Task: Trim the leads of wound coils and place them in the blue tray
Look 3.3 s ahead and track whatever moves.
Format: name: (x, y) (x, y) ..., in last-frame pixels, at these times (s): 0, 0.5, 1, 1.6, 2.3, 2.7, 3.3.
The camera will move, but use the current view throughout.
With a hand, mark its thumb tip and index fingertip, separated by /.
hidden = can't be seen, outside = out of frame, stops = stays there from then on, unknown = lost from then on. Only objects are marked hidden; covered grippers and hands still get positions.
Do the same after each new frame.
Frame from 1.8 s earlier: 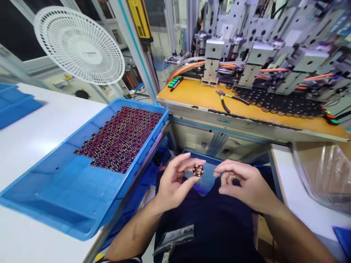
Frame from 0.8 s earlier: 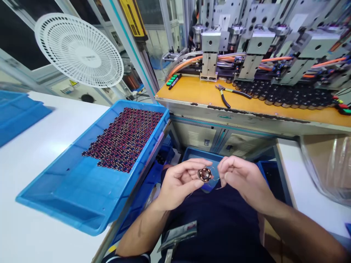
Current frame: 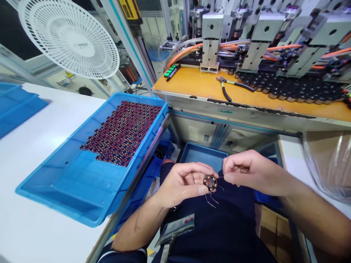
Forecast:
wound copper coil with wire leads: (210, 183) (213, 185) (210, 184) (207, 185) (209, 194) (209, 192) (214, 182)
left hand: (208, 193)/(215, 175) (210, 197)/(216, 179) (208, 195)/(213, 178) (209, 203)/(214, 176) (207, 212)/(217, 189) (207, 206)/(218, 185) (215, 203)/(217, 169)
right hand: (220, 182)/(228, 182) (211, 175)/(217, 177) (216, 178)/(218, 187) (216, 183)/(219, 193) (223, 195)/(220, 192) (222, 194)/(219, 192) (226, 180)/(224, 183)

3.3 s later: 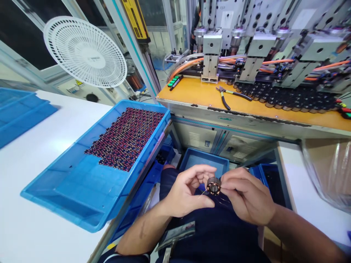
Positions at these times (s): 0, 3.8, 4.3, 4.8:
wound copper coil with wire leads: (214, 186) (209, 185) (206, 186) (204, 188)
left hand: (215, 207)/(217, 174) (204, 206)/(205, 182) (203, 199)/(218, 192) (199, 205)/(205, 183)

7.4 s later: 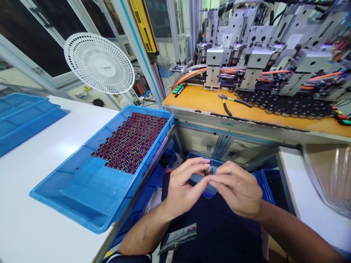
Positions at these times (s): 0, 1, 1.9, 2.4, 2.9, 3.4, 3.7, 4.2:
wound copper coil with wire leads: (208, 171) (199, 175) (181, 165) (186, 167) (187, 168) (187, 168) (186, 171) (187, 173)
green and black cutting pliers: (228, 101) (228, 101) (219, 179) (210, 189) (212, 190) (213, 188) (218, 191) (216, 191)
left hand: (209, 179)/(212, 168) (198, 185)/(203, 179) (180, 173)/(181, 166) (187, 176)/(189, 169) (187, 176)/(190, 169) (188, 175)/(190, 170) (187, 181)/(172, 173) (186, 183)/(174, 171)
right hand: (213, 182)/(211, 180) (213, 135)/(216, 137) (222, 191)/(212, 172) (216, 209)/(203, 179) (212, 205)/(201, 179) (214, 200)/(201, 180) (222, 210)/(208, 180) (219, 211)/(205, 181)

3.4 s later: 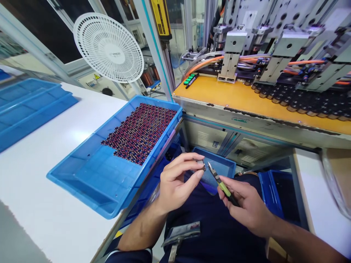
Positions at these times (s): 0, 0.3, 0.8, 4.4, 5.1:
green and black cutting pliers: (223, 186) (229, 191) (226, 191) (226, 90) (226, 90)
left hand: (201, 173)/(204, 168) (199, 179)/(186, 170) (198, 181)/(189, 168) unknown
right hand: (226, 201)/(213, 178) (236, 212)/(223, 180) (233, 213)/(221, 181) unknown

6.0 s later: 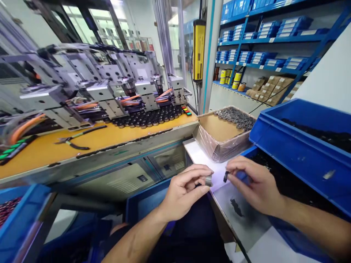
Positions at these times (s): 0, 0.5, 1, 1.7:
silver metal stator core: (208, 180) (219, 196) (216, 197) (214, 197)
black plastic end cap: (226, 176) (224, 199) (222, 199) (219, 199)
left hand: (208, 189)/(214, 175) (225, 213)/(225, 189) (225, 215)/(224, 189) (221, 215)/(220, 188)
right hand: (232, 175)/(229, 171) (231, 199)/(225, 195) (228, 200)/(223, 195) (224, 200)/(219, 193)

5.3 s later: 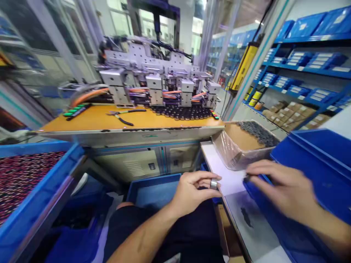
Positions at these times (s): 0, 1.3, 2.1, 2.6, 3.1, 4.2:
silver metal stator core: (214, 184) (209, 191) (206, 184) (163, 124) hidden hidden
black plastic end cap: hidden (210, 187) (205, 180) hidden hidden hidden
left hand: (224, 200)/(221, 180) (217, 205)/(214, 182) (202, 188)/(206, 174) (170, 129)/(169, 129) (189, 117)/(187, 110) (252, 177)/(261, 166)

